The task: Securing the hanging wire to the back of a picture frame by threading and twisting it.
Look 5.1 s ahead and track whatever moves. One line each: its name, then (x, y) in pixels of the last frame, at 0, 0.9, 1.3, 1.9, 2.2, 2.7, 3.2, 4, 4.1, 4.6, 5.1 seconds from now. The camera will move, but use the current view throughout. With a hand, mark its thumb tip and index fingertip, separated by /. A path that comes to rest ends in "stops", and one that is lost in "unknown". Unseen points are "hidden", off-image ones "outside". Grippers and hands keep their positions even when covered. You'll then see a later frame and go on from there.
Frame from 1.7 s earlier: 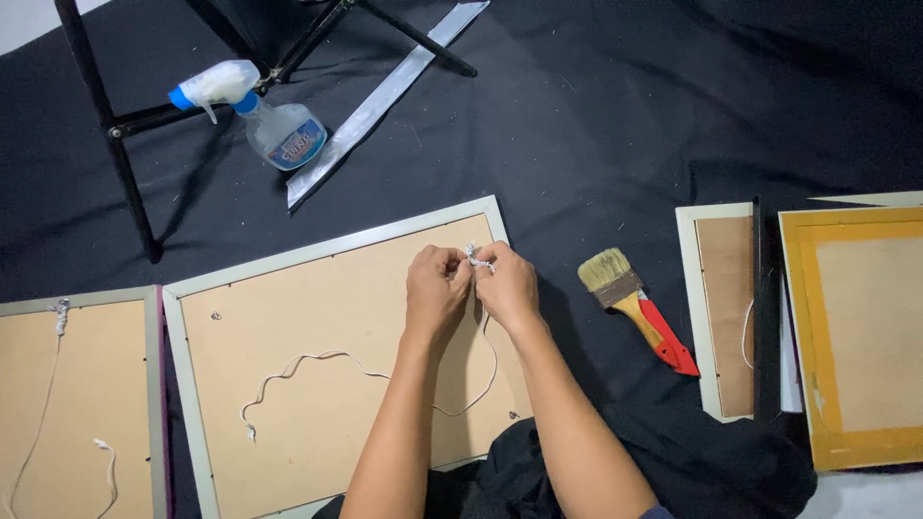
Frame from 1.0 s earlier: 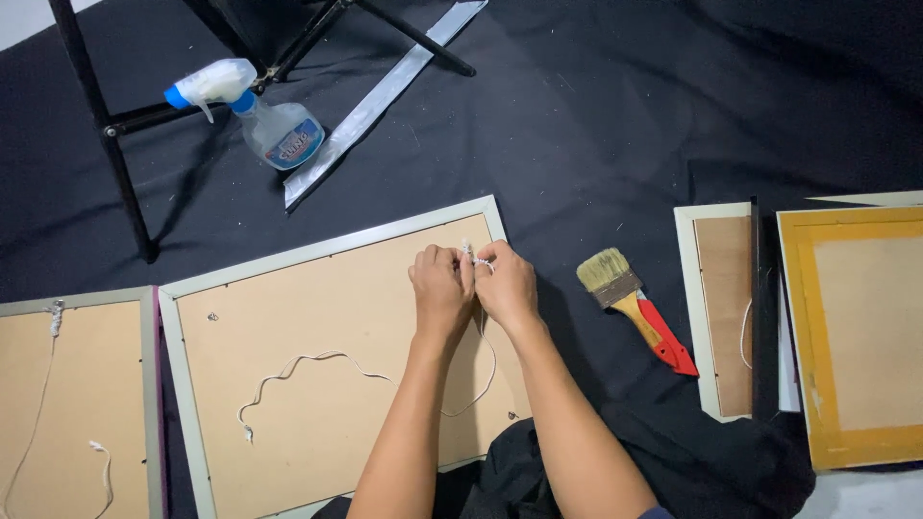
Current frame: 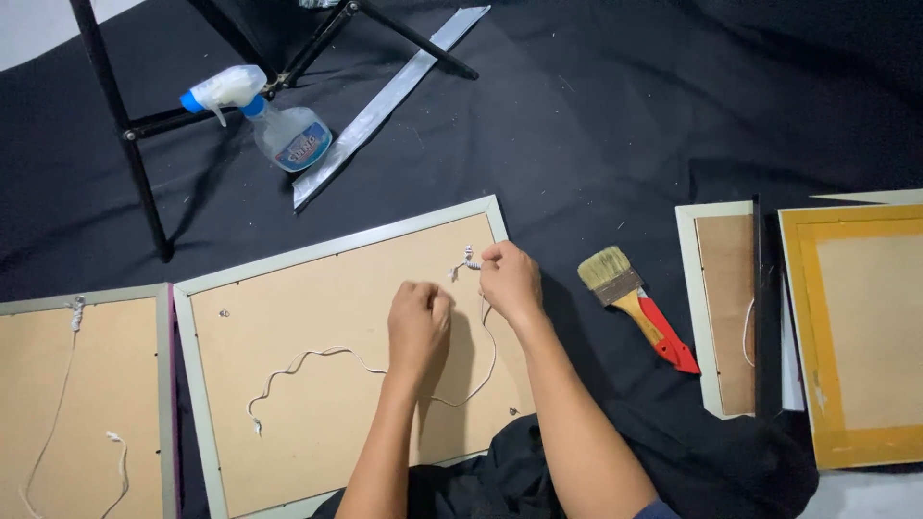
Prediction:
white hanging cord: (447, 404) (396, 379) stops
left hand: (447, 298)/(446, 305) (455, 327)/(476, 330) (442, 328)/(464, 331) (450, 338)/(467, 346) (451, 340)/(466, 348) (454, 342)/(470, 349) (461, 349)/(467, 353) (455, 345)/(463, 346) stops

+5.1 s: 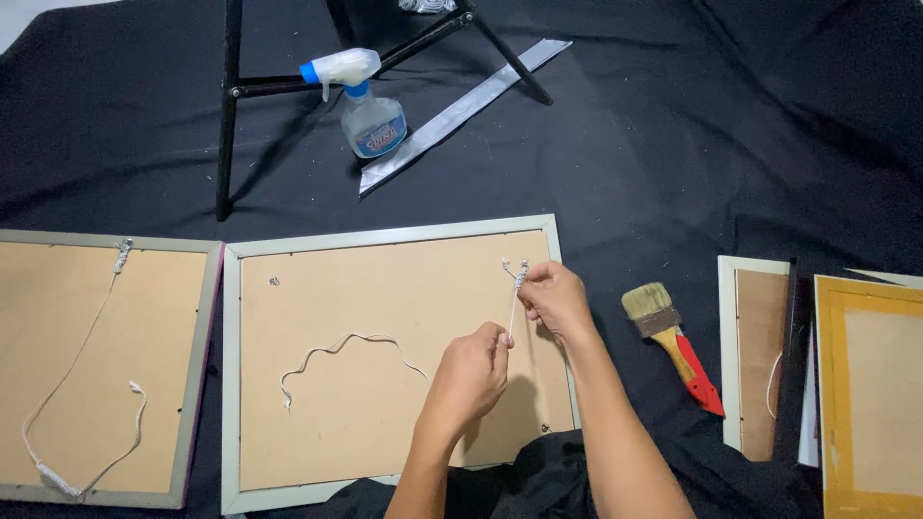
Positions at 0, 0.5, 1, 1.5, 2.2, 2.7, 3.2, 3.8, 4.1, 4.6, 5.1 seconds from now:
right hand: (522, 291)/(524, 283) (528, 275)/(529, 267) (540, 276)/(531, 296) (538, 260)/(523, 258) (536, 279)/(530, 290) (542, 285)/(536, 281) (527, 286)/(520, 277) (550, 264)/(534, 256) (528, 288)/(517, 292) (533, 274)/(535, 287) (523, 279)/(512, 265)

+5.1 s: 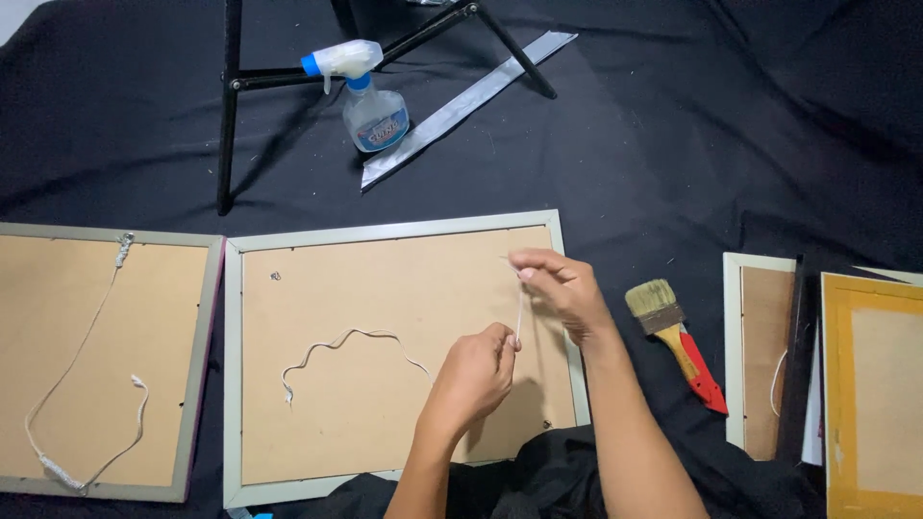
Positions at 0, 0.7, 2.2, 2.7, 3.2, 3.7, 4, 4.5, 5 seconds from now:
left hand: (507, 346)/(511, 351) (507, 346)/(510, 351) (506, 340)/(511, 344) (507, 342)/(512, 346) (507, 341)/(511, 345) (512, 341)/(513, 346) (508, 341)/(513, 346) (513, 349)/(513, 357) (525, 362)/(528, 373)
right hand: (526, 275)/(515, 261) (532, 280)/(529, 289) (524, 284)/(520, 281) (547, 273)/(535, 276) (558, 260)/(555, 252) (524, 281)/(516, 288) (537, 271)/(532, 279) (563, 248)/(546, 247) (534, 282)/(524, 287)

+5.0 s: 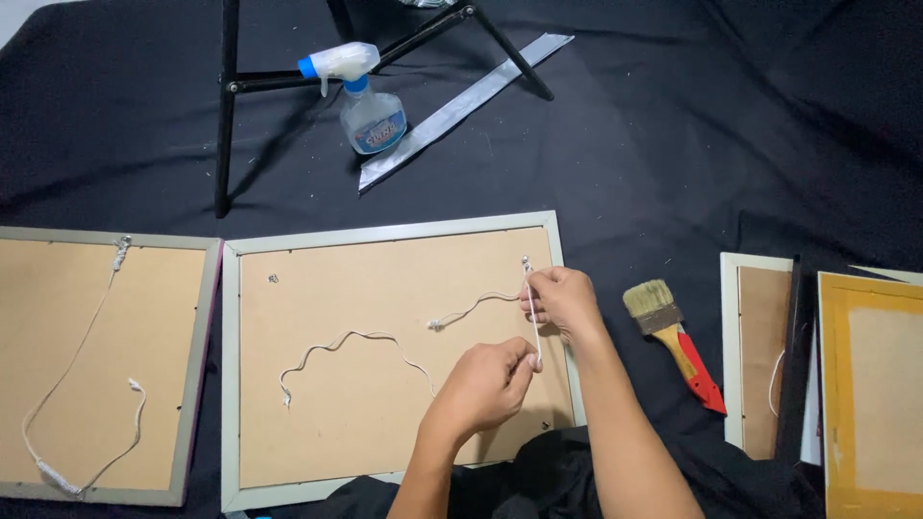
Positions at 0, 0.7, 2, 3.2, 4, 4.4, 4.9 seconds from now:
white hanging cord: (428, 375) (428, 373) (463, 463) (599, 334) (587, 300) (617, 308) (626, 300)
left hand: (527, 363)/(529, 374) (529, 378)/(531, 390) (313, 479)/(303, 440) (395, 441)/(386, 440) (426, 453)/(420, 436) (423, 465)/(421, 432) (421, 448)/(418, 411)
right hand: (535, 282)/(525, 287) (565, 244)/(548, 254) (613, 404)/(602, 412) (572, 362)/(564, 350) (553, 336)/(560, 319) (634, 307)/(628, 300) (606, 312)/(598, 301)

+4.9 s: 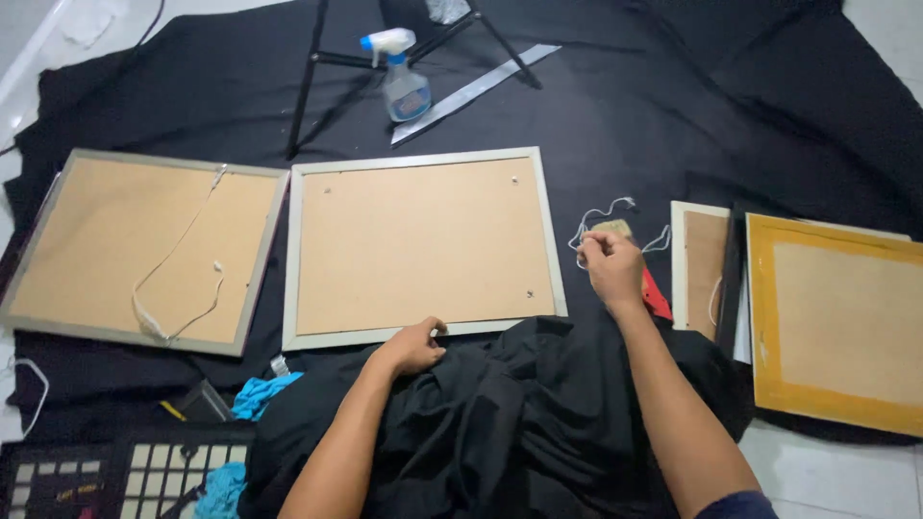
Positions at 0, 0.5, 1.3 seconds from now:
right hand: (586, 243)/(582, 239) (537, 283)/(561, 282) (547, 257)/(560, 257)

